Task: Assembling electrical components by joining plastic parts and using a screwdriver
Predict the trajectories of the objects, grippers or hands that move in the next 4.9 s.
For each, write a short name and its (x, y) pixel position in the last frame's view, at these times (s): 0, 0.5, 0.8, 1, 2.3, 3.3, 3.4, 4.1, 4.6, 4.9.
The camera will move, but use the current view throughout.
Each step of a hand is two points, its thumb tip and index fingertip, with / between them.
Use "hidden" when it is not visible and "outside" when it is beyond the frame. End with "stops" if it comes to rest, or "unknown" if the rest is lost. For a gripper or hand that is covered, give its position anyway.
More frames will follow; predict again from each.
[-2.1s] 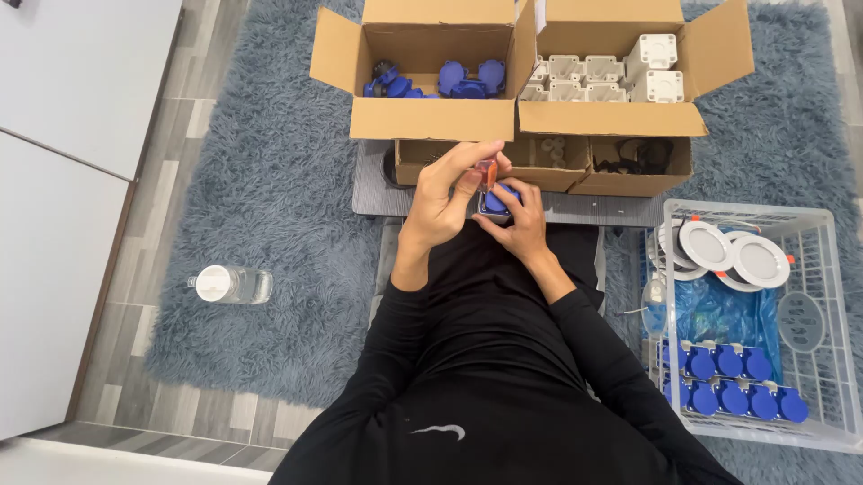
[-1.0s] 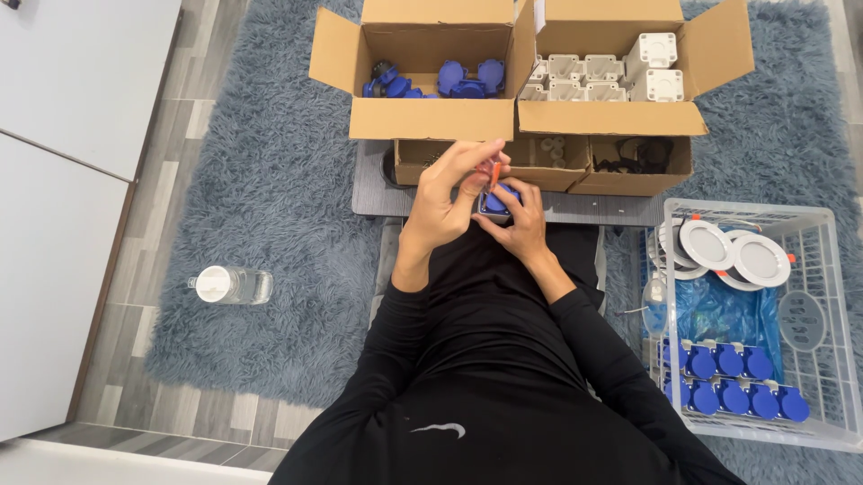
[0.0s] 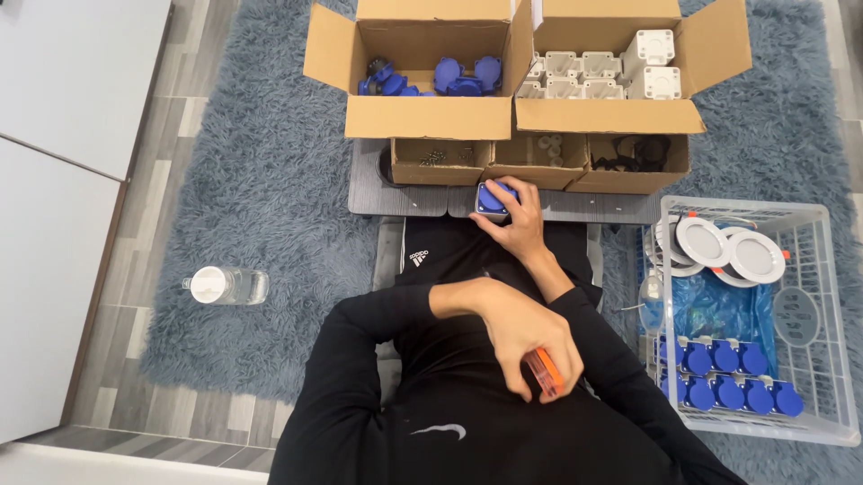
orange-handled screwdriver: (543, 370) (560, 388) (533, 364) (503, 368) (521, 319) (504, 260) stops
assembled blue and white socket: (495, 199) (495, 200) (497, 200) (497, 200) (502, 201) (501, 228) (499, 225) (507, 212) (500, 214) (507, 215)
left hand: (523, 397)/(538, 396) (550, 408)/(563, 407) (538, 400)/(533, 392) (490, 402)/(497, 404) (554, 369)/(549, 337) (487, 218)/(507, 202) (491, 222)/(506, 196) (510, 250)/(504, 173) (494, 232)/(496, 177) (511, 250)/(503, 185)
right hand: (473, 214)/(488, 182) (474, 214)/(489, 182) (476, 214)/(491, 182) (474, 215)/(490, 182) (480, 213)/(494, 182) (490, 249)/(509, 208) (488, 247)/(504, 206) (507, 232)/(524, 179) (498, 241)/(512, 188) (534, 218)/(529, 171)

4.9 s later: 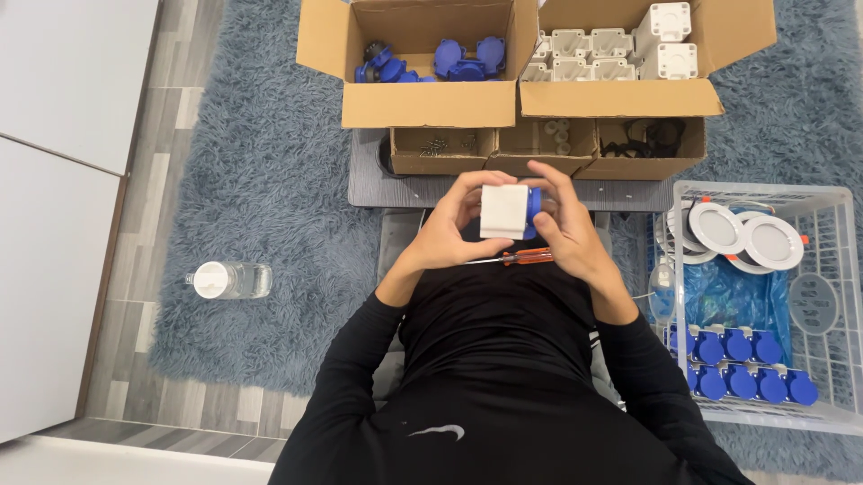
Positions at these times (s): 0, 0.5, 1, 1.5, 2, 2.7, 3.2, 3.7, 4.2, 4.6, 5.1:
assembled blue and white socket: (510, 212) (508, 216) (508, 208) (510, 208) (505, 209) (512, 208) (517, 211) (508, 212) (510, 206) (510, 205) (668, 221)
left hand: (514, 248)/(504, 181) (494, 219)/(500, 171) (513, 245)/(511, 188) (503, 225)/(501, 170) (508, 245)/(506, 181) (510, 234)/(509, 181) (514, 243)/(511, 179) (512, 235)/(509, 182) (518, 245)/(512, 188) (515, 233)/(512, 175) (537, 280)/(546, 217)
right hand: (537, 215)/(532, 163) (508, 242)/(522, 188) (527, 221)/(531, 166) (511, 234)/(528, 190) (540, 232)/(540, 163) (517, 235)/(538, 166) (517, 241)/(533, 185) (514, 237)/(525, 187) (530, 222)/(532, 175) (512, 234)/(523, 195) (625, 266)/(634, 222)

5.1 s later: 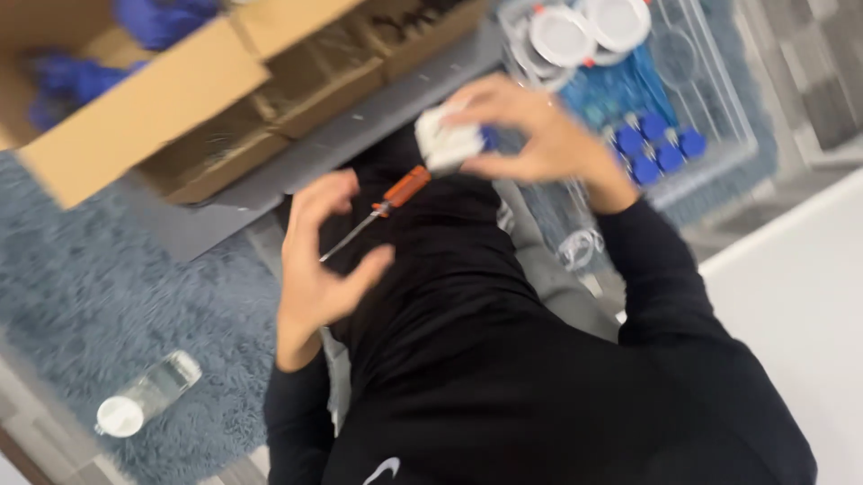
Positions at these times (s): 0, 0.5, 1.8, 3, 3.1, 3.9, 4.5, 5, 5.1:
assembled blue and white socket: (453, 137) (686, 75) (654, 128) stops
blue socket cover: (169, 19) (169, 19) (169, 19) (169, 19) (170, 19) (180, 21) outside (193, 163) (261, 194)
left hand: (389, 253)/(349, 188) (451, 422)/(524, 369) (468, 406)/(520, 341) (348, 164)/(354, 129) (236, 30)/outside (200, 31)/(163, 7) (163, 3)/outside (215, 190)/(161, 166) (284, 215)/(236, 192)
right hand: (470, 171)/(448, 123) (679, 87)/(705, 63) (552, 63)/(550, 38) (345, 259)/(330, 254) (350, 261)/(336, 256) (454, 334)/(436, 341) (421, 333)/(410, 333) (390, 37)/(397, 27) (397, 34)/(418, 40)

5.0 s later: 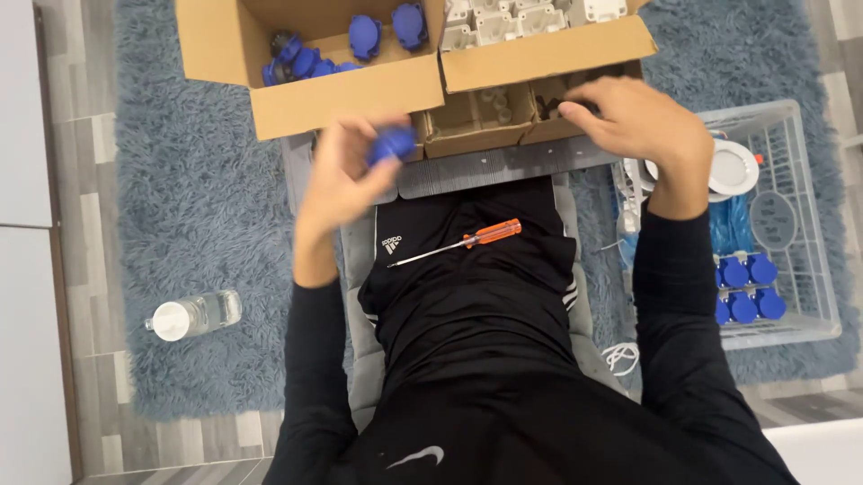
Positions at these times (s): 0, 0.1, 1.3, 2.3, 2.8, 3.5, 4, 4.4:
blue socket cover: (391, 144) (422, 187) (446, 201) (447, 198) (453, 193) stops
left hand: (392, 170)/(371, 138) (429, 210)/(407, 178) (443, 223)/(450, 186) (427, 189)/(431, 177) (441, 205)/(435, 179) (440, 200)/(439, 192) (440, 201)/(440, 198) (439, 204)/(440, 206)
right hand: (571, 112)/(576, 106) (571, 111)/(581, 121) (585, 110)/(581, 98) (474, 192)/(474, 168) (476, 188)/(473, 177) (466, 190)/(459, 182) (468, 190)/(465, 190) (471, 193)/(467, 195)

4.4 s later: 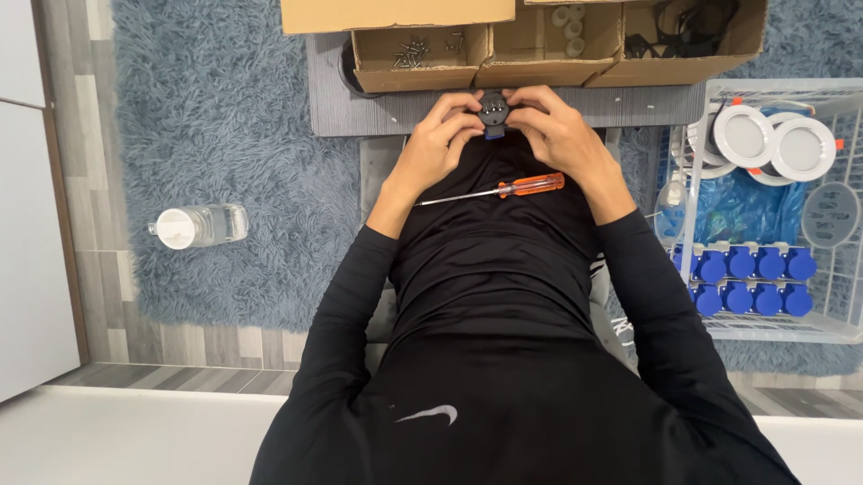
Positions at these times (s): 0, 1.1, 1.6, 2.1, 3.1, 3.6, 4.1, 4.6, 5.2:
blue socket cover: (494, 116) (476, 116) (480, 120) (484, 119) (512, 161) (523, 154) (502, 207) (470, 167) (437, 115)
white socket housing: hidden hidden outside outside (551, 127) (557, 125) (504, 167) (474, 130) (473, 100)
left hand: (476, 130)/(478, 133) (490, 143)/(469, 90) (491, 151)/(469, 90) (496, 153)/(470, 88) (522, 181)/(523, 123) (535, 204)/(531, 131) (518, 228)/(504, 128) (495, 178)/(466, 73) (440, 96)/(458, 62)

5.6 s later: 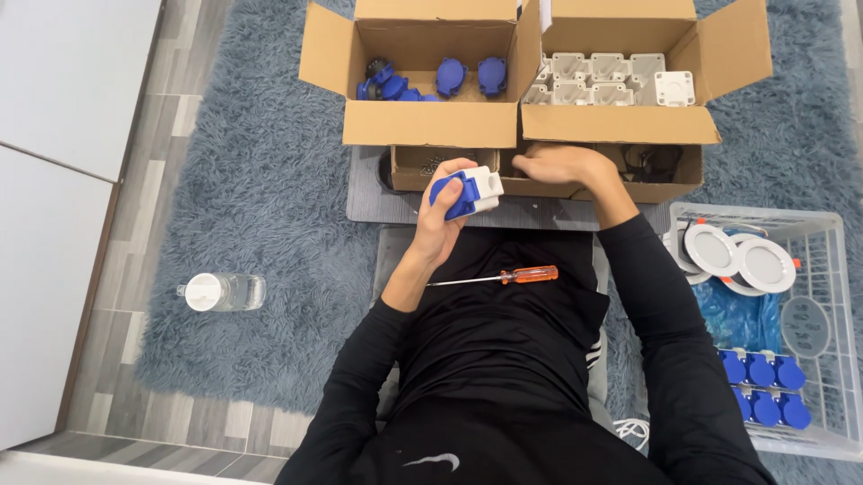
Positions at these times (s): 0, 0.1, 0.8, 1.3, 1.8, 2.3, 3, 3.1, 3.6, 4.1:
blue socket cover: (453, 197) (453, 198) (461, 209) (465, 213) (466, 219) (482, 241) (495, 249) (496, 249) (495, 260) (494, 259)
white socket housing: (483, 187) (482, 188) (486, 192) (484, 193) (482, 197) (484, 212) (492, 217) (492, 217) (495, 229) (494, 230)
small white cable plug: hidden hidden (538, 187) (515, 197) (510, 204) (517, 217) hidden hidden hidden hidden
left hand: (454, 179)/(471, 163) (455, 182)/(470, 165) (472, 201)/(477, 168) (482, 212)/(484, 173) (487, 220)/(485, 177) (511, 246)/(490, 196) (526, 254)/(498, 201) (527, 254)/(499, 202) (526, 268)/(504, 213) (524, 267)/(504, 213)
right hand: (512, 156)/(527, 172) (518, 156)/(525, 166) (529, 198)/(541, 181) (515, 208)/(514, 195) (517, 209)/(512, 197) (515, 221)/(517, 221) (528, 215)/(517, 211) (530, 219)/(515, 212) (535, 236)/(518, 223) (536, 236)/(518, 227)

